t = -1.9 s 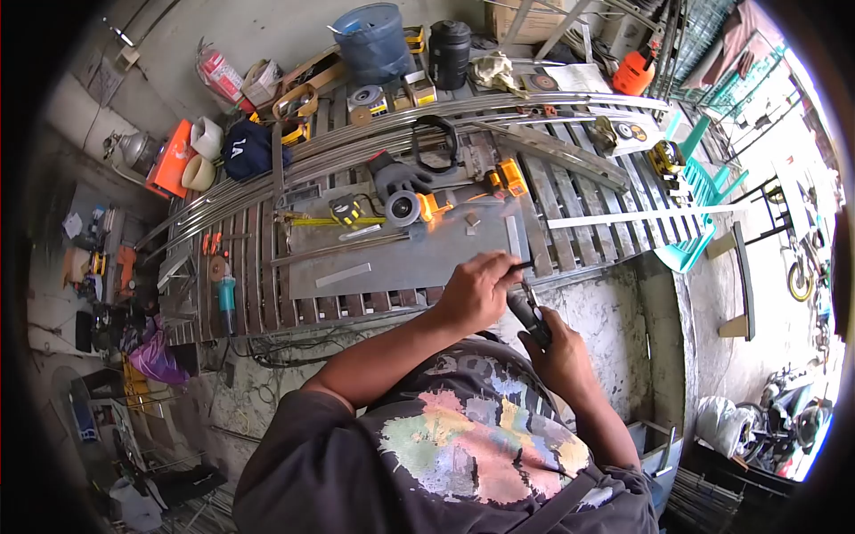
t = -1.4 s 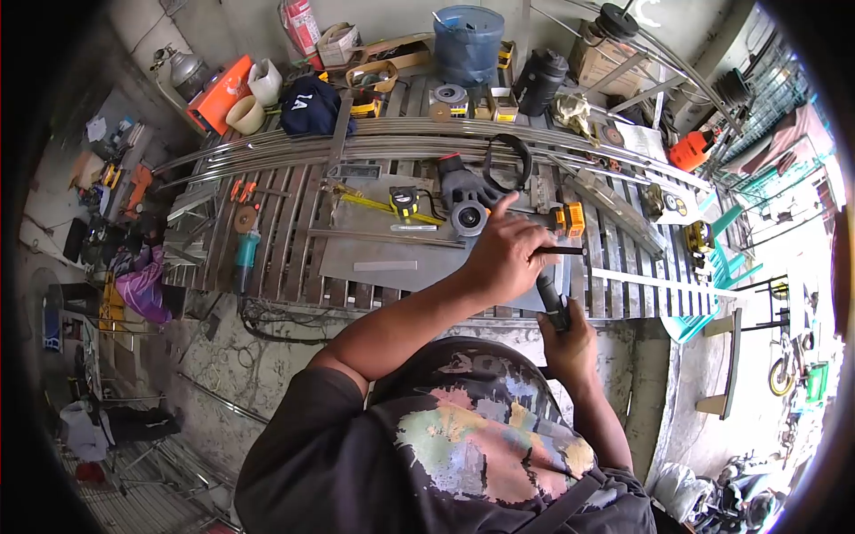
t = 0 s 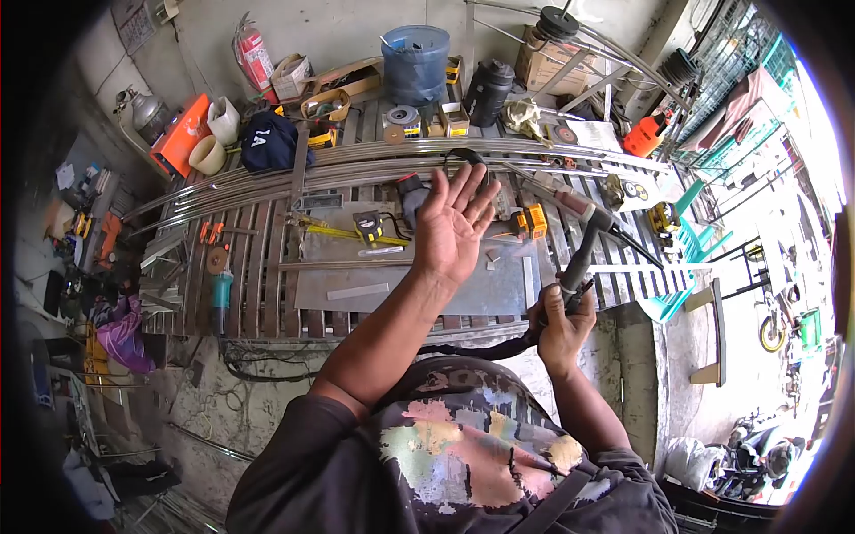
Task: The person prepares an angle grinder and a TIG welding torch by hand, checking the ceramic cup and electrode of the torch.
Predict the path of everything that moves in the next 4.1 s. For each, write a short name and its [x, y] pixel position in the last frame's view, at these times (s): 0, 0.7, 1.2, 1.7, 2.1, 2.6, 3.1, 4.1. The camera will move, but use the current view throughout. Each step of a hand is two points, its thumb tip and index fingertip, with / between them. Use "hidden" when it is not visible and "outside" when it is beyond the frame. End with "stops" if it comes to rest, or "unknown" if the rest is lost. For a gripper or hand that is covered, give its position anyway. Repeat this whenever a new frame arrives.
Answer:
black TIG welding torch with pink ceramic cup: [580, 260] [602, 250] [487, 297] [477, 274] stops
thin tungsten electrode: [522, 178] hidden hidden [367, 366] [380, 336] [398, 295] [454, 303] [478, 297]
left hand: [437, 173]/[470, 166] [434, 150]/[449, 148] [430, 261]/[431, 274] [367, 371]/[370, 376] [372, 359]/[373, 363] [390, 300]/[387, 296] [372, 297]/[371, 292] [345, 357]/[338, 342]
right hand: [552, 285]/[559, 277] [578, 266]/[580, 271] [512, 312]/[503, 293] [487, 301]/[488, 268] [489, 313]/[497, 275] [413, 305]/[406, 283] [461, 306]/[460, 303] [487, 301]/[487, 299]

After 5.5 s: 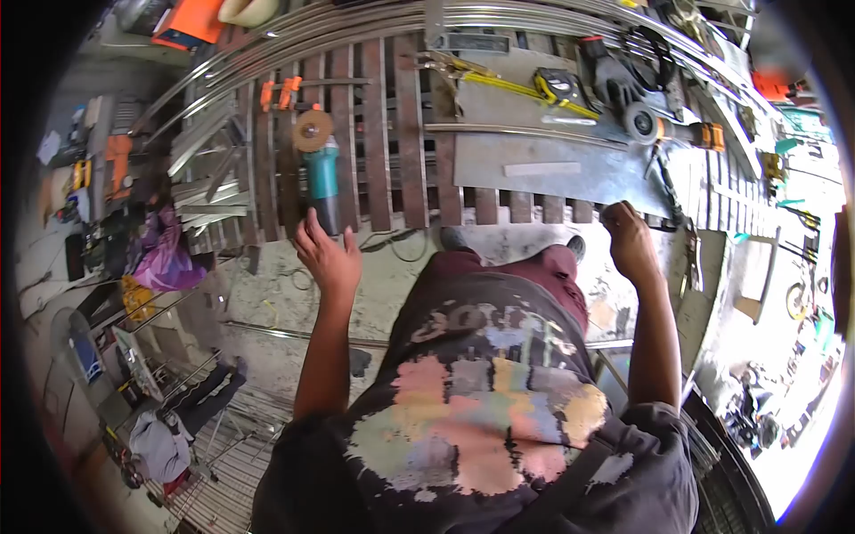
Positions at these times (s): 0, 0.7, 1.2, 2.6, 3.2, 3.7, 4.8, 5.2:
teal corded angle grinder: [321, 174] [390, 158] [504, 107] [538, 256] [542, 261] stops
left hand: [348, 229]/[310, 209] [402, 133]/[403, 139] [532, 88]/[524, 98] [525, 284]/[524, 234] [531, 287]/[533, 236] [534, 291]/[531, 248] [539, 287]/[536, 244] [536, 285]/[535, 241]
right hand: [610, 221]/[608, 216] [643, 205]/[637, 204] [553, 218]/[572, 174] [673, 238]/[665, 222] [656, 244]/[653, 232] [657, 249]/[655, 238] [665, 244]/[664, 235] [664, 242]/[661, 232]

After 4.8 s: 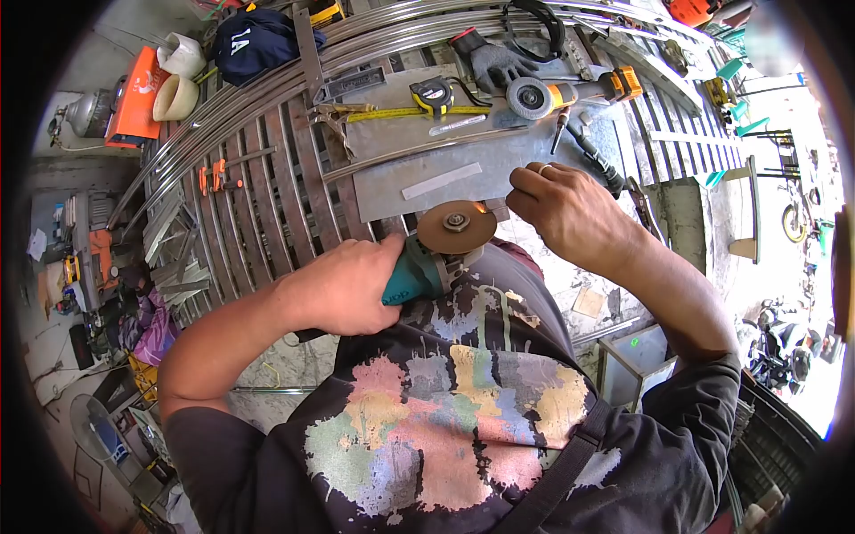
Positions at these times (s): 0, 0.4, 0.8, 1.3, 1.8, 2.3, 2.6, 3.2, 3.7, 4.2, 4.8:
teal corded angle grinder: [403, 278] [401, 276] [398, 273] [400, 274] [401, 276] [401, 277] [398, 275] [395, 277] [394, 279] [389, 274] [226, 181]
thin tungsten electrode: [505, 207] [503, 208] [501, 201] [501, 205] [502, 209] [502, 211] [504, 190] [501, 187] [493, 206] [498, 184] hidden
left hand: [392, 303]/[384, 262] [391, 301]/[383, 260] [390, 302]/[385, 252] [390, 302]/[384, 258] [392, 303]/[385, 259] [389, 302]/[386, 256] [390, 302]/[387, 256] [386, 302]/[381, 253] [383, 305]/[381, 256] [387, 302]/[384, 252] [266, 146]/[272, 152]
right hand: [531, 216]/[526, 208] [533, 215]/[524, 205] [534, 205]/[520, 194] [528, 213]/[523, 202] [527, 222]/[519, 204] [523, 219]/[523, 207] [528, 193]/[522, 182] [536, 186]/[516, 180] [514, 211]/[516, 205] [529, 187]/[520, 176] [345, 223]/[366, 186]

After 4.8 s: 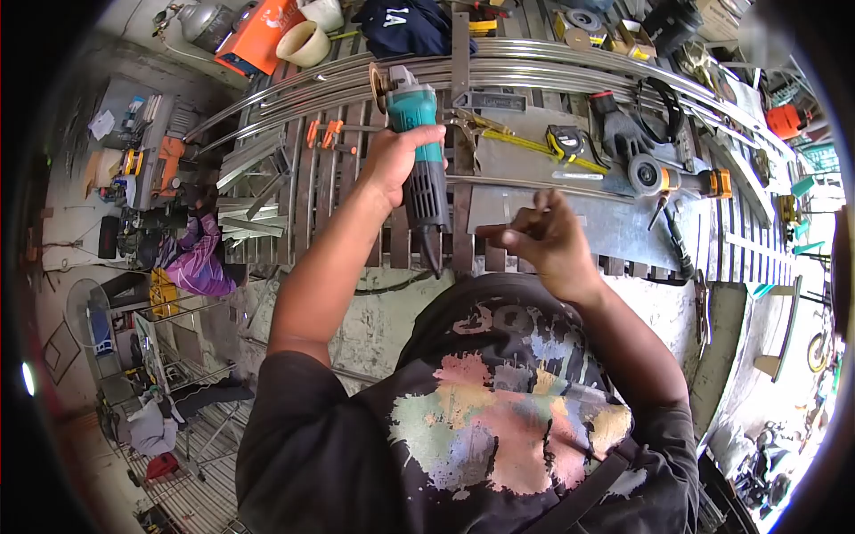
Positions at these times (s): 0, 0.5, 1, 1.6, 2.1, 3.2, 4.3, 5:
black TIG welding torch with pink ceramic cup: [673, 232] [673, 232] [673, 232] [673, 232] [673, 232] [677, 229] [780, 255] [772, 239]
teal corded angle grinder: [418, 144] [376, 146] [316, 200] [315, 193] [316, 198] [333, 194] stops
left hand: [442, 129]/[439, 137] [395, 127]/[385, 130] [330, 201]/[314, 206] [334, 193]/[310, 198] [338, 204]/[317, 217] [691, 237]/[688, 233] [791, 161]/[794, 146] [806, 179]/[807, 165]
right hand: [504, 232]/[531, 207] [455, 212]/[474, 204] [582, 259]/[608, 261] [628, 268]/[654, 282] [697, 258]/[714, 270] [679, 256]/[691, 245] [780, 280]/[761, 273] [776, 269]/[754, 266]

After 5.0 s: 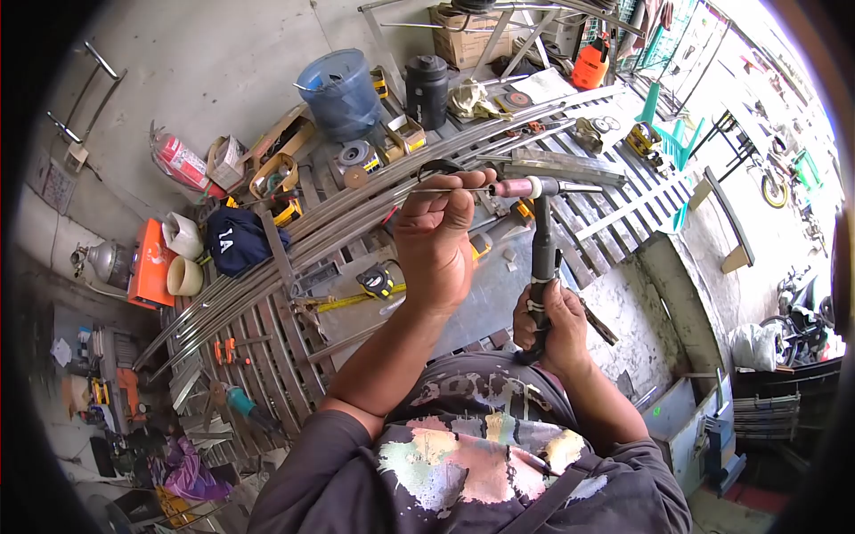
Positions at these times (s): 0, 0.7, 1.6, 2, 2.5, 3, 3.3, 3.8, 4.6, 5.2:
black TIG welding torch with pink ceramic cup: [542, 250] [540, 236] [564, 246] [594, 257] [583, 248] [551, 240] [538, 243] [530, 254] [526, 258] [520, 260]
thin tungsten electrode: [450, 190] [463, 172] [526, 168] [559, 190] [542, 186] [499, 191] [471, 195] [459, 215] hidden hidden
dark gray work glove with red cuff: hidden hidden hidden [424, 237] [378, 217] [392, 307] [391, 293] [411, 252] [409, 254] [423, 251]
left hand: [463, 199]/[457, 181] [475, 179]/[478, 161] [479, 207]/[468, 174] [409, 247]/[414, 234] [357, 212]/[361, 212] [390, 306]/[392, 293] [373, 273]/[381, 274] [366, 239]/[401, 220] [393, 233]/[393, 226] [413, 230]/[407, 228]
right hand: [556, 279]/[527, 298] [552, 264]/[523, 285] [580, 268]/[547, 294] [603, 282]/[572, 301] [592, 272]/[564, 290] [563, 261]/[537, 283] [549, 265]/[526, 290] [541, 276]/[522, 294] [525, 283]/[522, 287] [519, 282]/[519, 289]

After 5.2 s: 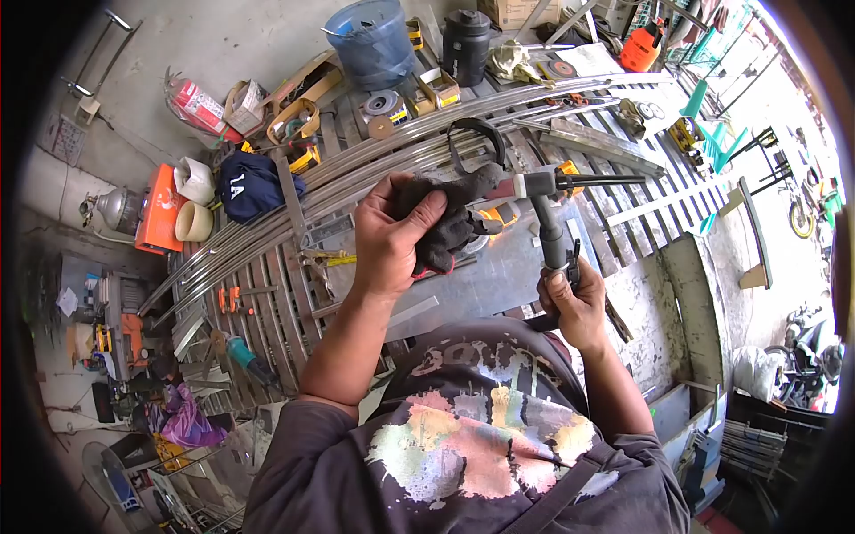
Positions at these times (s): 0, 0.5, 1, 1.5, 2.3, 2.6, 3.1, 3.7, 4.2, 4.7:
black TIG welding torch with pink ceramic cup: [552, 242] [568, 226] [563, 233] [562, 233] [614, 296] [607, 304] [616, 303] [613, 301] [617, 306] [613, 313]
dark gray work glove with red cuff: [446, 219] [430, 196] [452, 201] [466, 216] [571, 292] [576, 302] [566, 308] [566, 305] [574, 312] [580, 317]
left hand: [438, 195]/[431, 191] [393, 167]/[414, 158] [452, 188]/[436, 177] [474, 204]/[448, 188] [606, 312]/[582, 203] [614, 318]/[571, 192] [613, 319]/[560, 187] [608, 318]/[562, 190] [611, 323]/[575, 197] [615, 333]/[588, 207]
right hand: [550, 269]/[547, 274] [571, 256]/[551, 266] [562, 263]/[548, 268] [560, 264]/[545, 267] [589, 335]/[592, 297] [670, 364]/[729, 348] [700, 335]/[719, 338] [699, 335]/[709, 333] [692, 326]/[705, 326] [685, 321]/[695, 325]

